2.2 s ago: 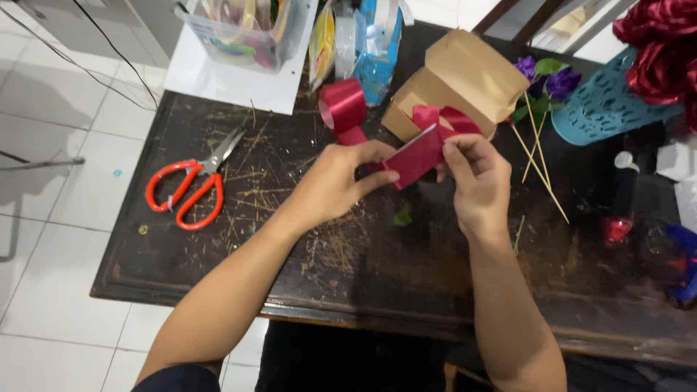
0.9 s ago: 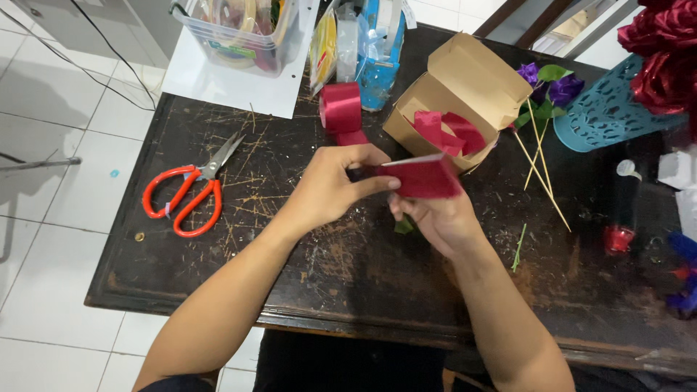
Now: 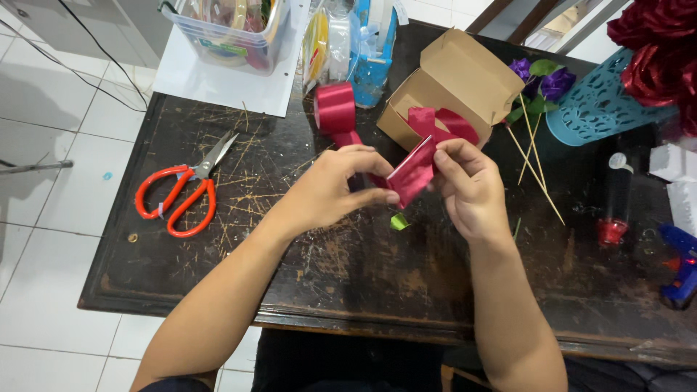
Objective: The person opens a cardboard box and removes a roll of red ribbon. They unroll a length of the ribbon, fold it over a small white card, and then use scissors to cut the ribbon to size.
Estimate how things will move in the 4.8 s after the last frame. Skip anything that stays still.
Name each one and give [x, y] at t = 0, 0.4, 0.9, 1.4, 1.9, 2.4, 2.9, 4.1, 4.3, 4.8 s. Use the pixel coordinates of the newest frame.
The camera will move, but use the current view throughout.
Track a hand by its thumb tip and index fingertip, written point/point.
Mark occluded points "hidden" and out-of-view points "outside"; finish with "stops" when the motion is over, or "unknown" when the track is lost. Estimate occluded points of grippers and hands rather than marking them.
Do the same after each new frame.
white card wrapped in red ribbon: [413, 172] [407, 193] [407, 163] [413, 175] [416, 191] [407, 160] [411, 181] [412, 174] [412, 172] [418, 165]
roll of red satin ribbon: [334, 108] [337, 106] [338, 108] [342, 104] [342, 104] [343, 105] [346, 109] stops
left hand: [397, 201]/[397, 181] [397, 191]/[397, 172] [382, 175]/[380, 163] [400, 204]/[399, 181] [392, 193]/[392, 154] [386, 179]/[380, 165] [403, 210]/[403, 192] [398, 206]/[395, 183] [400, 205]/[396, 181] [398, 187]/[395, 167]
right hand: [436, 153]/[432, 150] [406, 172]/[401, 161] [460, 141]/[439, 140] [430, 152]/[425, 154] [400, 183]/[396, 171] [459, 140]/[440, 142] [424, 155]/[419, 150] [441, 147]/[433, 153] [443, 147]/[434, 153] [455, 149]/[444, 154]

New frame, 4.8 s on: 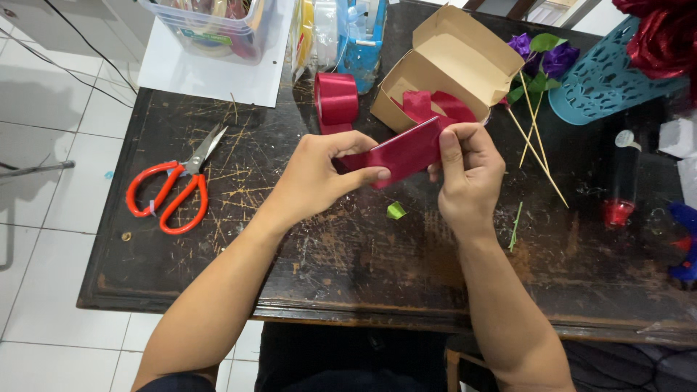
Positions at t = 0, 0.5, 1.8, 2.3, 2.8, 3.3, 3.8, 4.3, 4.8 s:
white card wrapped in red ribbon: [409, 151] [411, 156] [401, 175] [397, 156] [399, 155] [399, 160] [400, 177] [396, 177] [395, 159]
left hand: [389, 175]/[386, 153] [391, 189]/[392, 165] [385, 178]/[385, 150] [379, 174]/[373, 157] [381, 178]/[378, 158] [386, 193]/[384, 171] [396, 199]/[396, 177] [380, 185]/[376, 143] [376, 175]/[365, 160]
right hand: [448, 132]/[437, 138] [443, 129]/[434, 139] [388, 166]/[391, 158] [436, 134]/[430, 133] [431, 137]/[427, 137] [422, 137]/[419, 134] [393, 151]/[385, 151] [386, 158]/[380, 152] [438, 135]/[404, 144]

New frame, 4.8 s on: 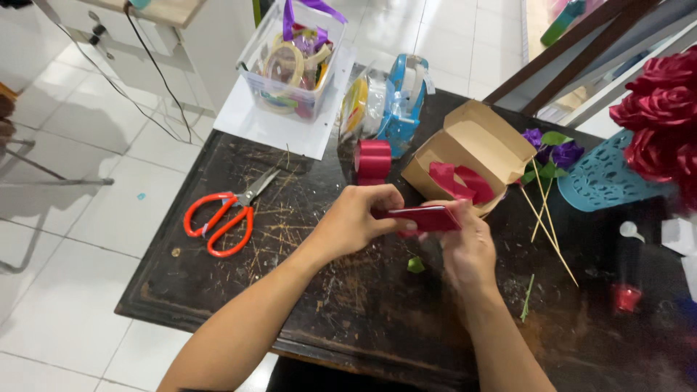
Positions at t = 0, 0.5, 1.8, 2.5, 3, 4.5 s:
white card wrapped in red ribbon: [426, 219] [426, 217] [427, 231] [427, 213] [436, 213] [440, 215]
left hand: [409, 230]/[400, 215] [418, 248]/[412, 230] [413, 234]/[412, 211] [420, 235]/[409, 216] [423, 238]/[420, 222] [424, 242]/[425, 233]
right hand: [464, 203]/[433, 207] [456, 202]/[448, 205] [409, 235]/[412, 221] [458, 209]/[453, 203] [467, 203]/[459, 200] [466, 200]/[459, 203]

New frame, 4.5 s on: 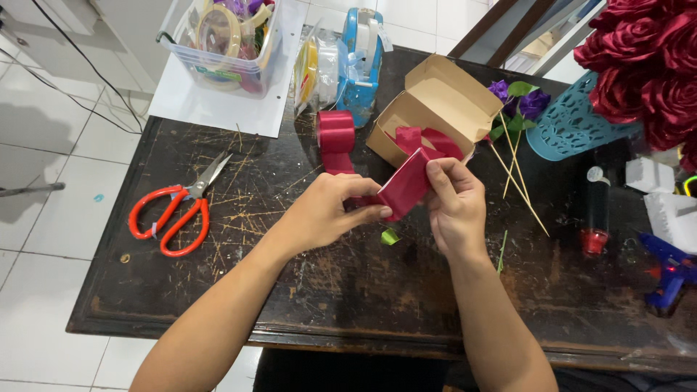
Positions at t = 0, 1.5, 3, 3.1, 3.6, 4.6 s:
white card wrapped in red ribbon: [405, 184] [394, 182] [393, 209] [391, 208] [395, 190] [391, 194]
left hand: [389, 215]/[390, 205] [377, 201]/[371, 182] [377, 210]/[375, 187] [376, 207]/[372, 186] [379, 211]/[372, 196] [388, 211]/[388, 196]
right hand: [432, 165]/[425, 168] [429, 162]/[420, 155] [386, 189]/[378, 187] [390, 185]/[381, 188] [425, 164]/[416, 169] [396, 177]/[389, 168]

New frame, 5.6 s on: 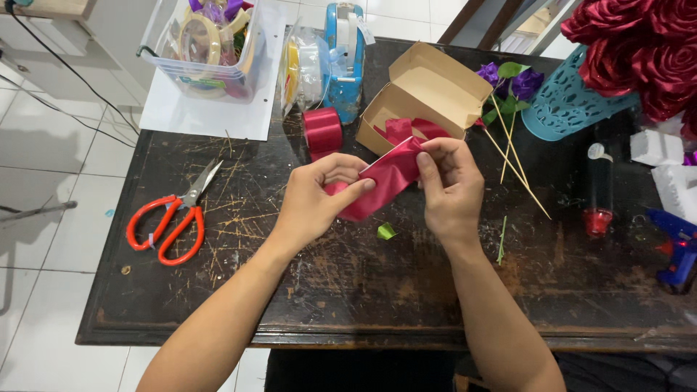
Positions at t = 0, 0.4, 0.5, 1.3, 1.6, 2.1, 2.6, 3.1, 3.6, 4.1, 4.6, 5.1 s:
white card wrapped in red ribbon: [390, 171] [392, 170] [391, 171] [405, 167] [406, 165] [384, 190] [384, 181] [385, 177] [390, 177] [387, 205] [384, 176] [389, 182]
left hand: [371, 186]/[368, 165] [372, 185]/[370, 163] [369, 185]/[371, 166] [377, 196]/[381, 180] [374, 189]/[378, 174] [377, 198]/[383, 180] [373, 190]/[362, 178] [376, 202]/[372, 184] [377, 210]/[374, 184] [386, 217]/[380, 195] [368, 192]/[361, 176] [378, 205]/[375, 188]
right hand: [421, 151]/[423, 143] [417, 157]/[414, 153] [416, 158]/[414, 154] [426, 152]/[424, 152] [428, 151]/[426, 152] [384, 169]/[375, 164] [384, 186]/[371, 171] [411, 158]/[408, 154] [414, 155]/[409, 150] [384, 180]/[380, 172] [395, 176]/[390, 168] [417, 155]/[410, 165]

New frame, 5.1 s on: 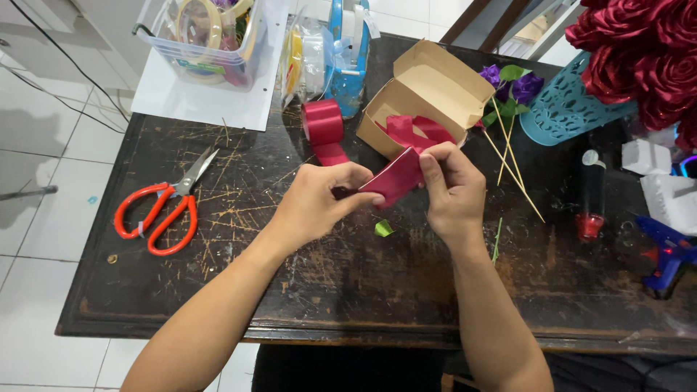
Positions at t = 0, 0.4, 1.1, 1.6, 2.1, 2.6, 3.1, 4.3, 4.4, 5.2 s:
white card wrapped in red ribbon: [392, 179] [405, 175] [397, 179] [402, 169] [393, 191] [396, 213] [391, 176] [390, 170] [392, 175] [386, 171]
left hand: [379, 201]/[377, 184] [379, 199]/[381, 186] [391, 211]/[383, 185] [382, 202]/[378, 185] [381, 206]/[389, 190] [380, 202]/[388, 182] [376, 200]/[375, 186] [375, 181]/[378, 179] stops
right hand: [422, 152]/[413, 162] [441, 146]/[432, 159] [413, 156]/[403, 163] [436, 147]/[424, 159] [402, 158]/[395, 169] [382, 189]/[374, 198] [416, 158]/[412, 152] [426, 157]/[430, 151] [428, 156]/[431, 164] [416, 165]/[424, 145]

